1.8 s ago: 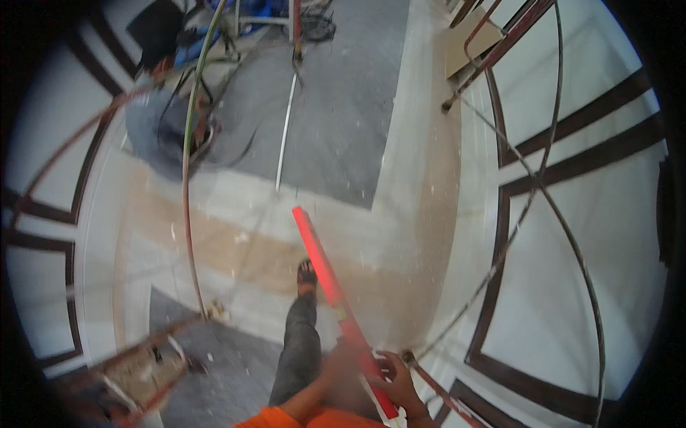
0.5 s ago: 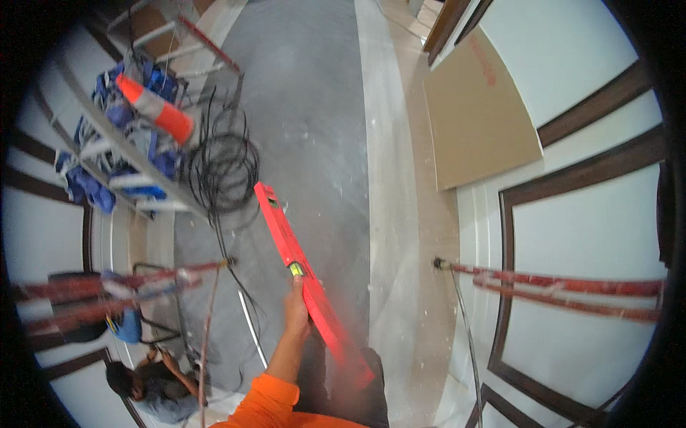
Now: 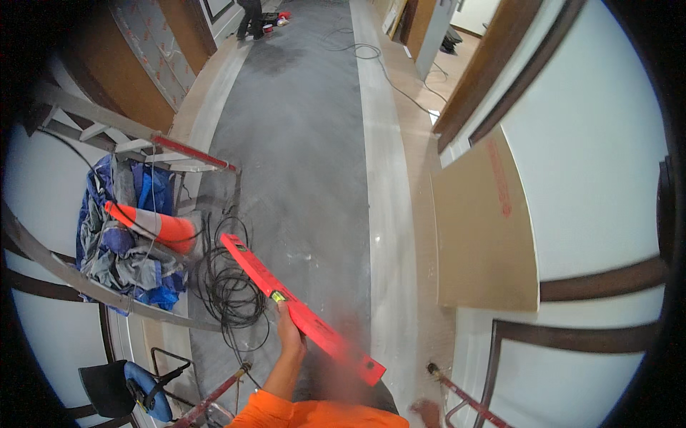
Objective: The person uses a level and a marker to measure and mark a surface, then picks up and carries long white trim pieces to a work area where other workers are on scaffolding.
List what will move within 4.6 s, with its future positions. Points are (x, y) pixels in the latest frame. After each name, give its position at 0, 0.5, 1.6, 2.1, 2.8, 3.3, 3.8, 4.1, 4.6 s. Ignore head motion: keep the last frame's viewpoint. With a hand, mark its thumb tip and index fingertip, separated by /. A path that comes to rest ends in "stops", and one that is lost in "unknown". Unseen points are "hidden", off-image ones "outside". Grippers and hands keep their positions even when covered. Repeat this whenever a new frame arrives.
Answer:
red spirit level: (289, 305) (264, 96) (238, 7) (233, 22) outside outside outside (245, 1) (249, 9)
left hand: (278, 304)/(293, 302) (241, 89)/(263, 89) (232, 5)/(242, 8) (229, 19)/(233, 26) outside outside (240, 1)/(244, 2) (242, 1)/(244, 5) (247, 11)/(251, 7)
right hand: (412, 399)/(419, 398) (425, 259)/(428, 256) (316, 35)/(320, 37) (297, 33)/(299, 36) outside outside outside outside/(244, 1) (266, 17)/(268, 18)

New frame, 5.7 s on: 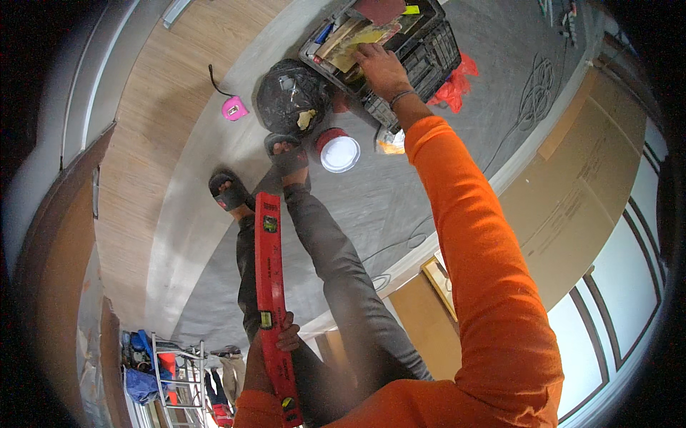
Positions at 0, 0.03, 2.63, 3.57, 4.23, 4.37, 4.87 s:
red spirit level: (272, 314) (272, 314) hidden (277, 288) (242, 277) (226, 270) (212, 269)
stack of worn sandpaper sheets: (356, 39) (356, 39) (393, 22) (375, 15) (372, 28) stops
right hand: (369, 69)/(354, 51) (370, 69)/(356, 51) (372, 34)/(373, 32) (342, 25)/(348, 6) (363, 43)/(376, 31) (368, 43)/(389, 32) (361, 100)/(374, 83)

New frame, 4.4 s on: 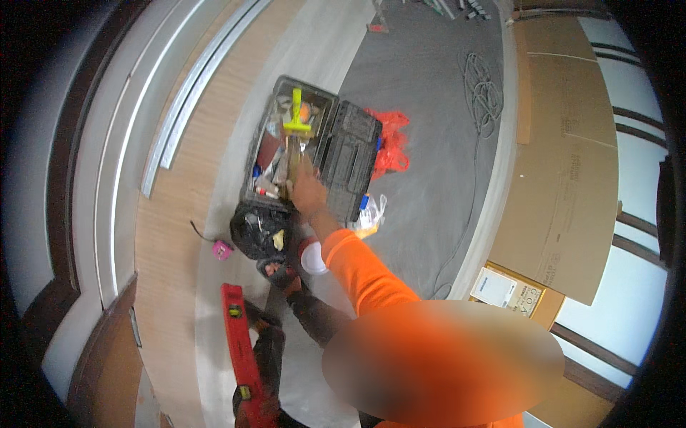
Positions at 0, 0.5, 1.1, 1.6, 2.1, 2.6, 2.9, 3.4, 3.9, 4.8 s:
red spirit level: (248, 385) (238, 386) (298, 397) (458, 286) (496, 243) (520, 210) (564, 187) (573, 133) (555, 156) (552, 345)
black marker with white cap: hidden hidden hidden outside outside outside outside (421, 22) hidden hidden
left hand: (242, 387)/(262, 387) (236, 388)/(251, 399) (284, 373)/(313, 368) (469, 253)/(457, 266) (489, 116)/(476, 140) (515, 208)/(521, 211) (562, 177)/(564, 180) (567, 125)/(567, 130) (557, 153)/(542, 148) (546, 367)/(532, 359)
right hand: (290, 183)/(302, 162) (305, 233)/(310, 213) (427, 357)/(422, 358) (481, 273)/(479, 267) (526, 161)/(520, 154) (485, 60)/(478, 60) (406, 18)/(404, 17) (427, 43)/(421, 40) (536, 138)/(533, 142) (534, 408)/(520, 413)

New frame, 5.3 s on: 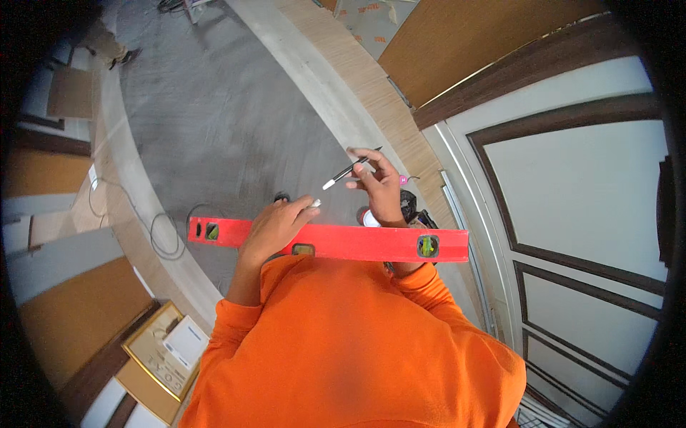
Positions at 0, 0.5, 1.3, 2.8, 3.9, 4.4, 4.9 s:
red spirit level: (316, 241) (301, 99) outside outside outside stops
black marker with white cap: (349, 170) (322, 35) outside outside outside outside outside
left hand: (316, 210)/(307, 208) (296, 72)/(285, 82) outside outside outside outside outside
right hand: (356, 167)/(354, 152) (325, 59)/(324, 58) outside outside outside outside outside

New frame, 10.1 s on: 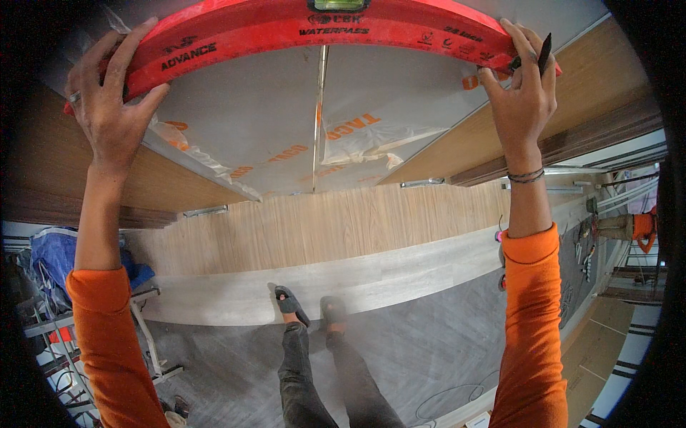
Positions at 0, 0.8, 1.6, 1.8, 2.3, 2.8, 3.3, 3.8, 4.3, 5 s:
left hand: (150, 83)/(151, 26) (147, 82)/(148, 25) (147, 81)/(148, 23) (147, 80)/(147, 22) (149, 81)/(147, 23) (148, 80)/(151, 24) (152, 79)/(149, 21) (164, 74)/(153, 13) (164, 75)/(149, 18) (155, 81)/(145, 24)

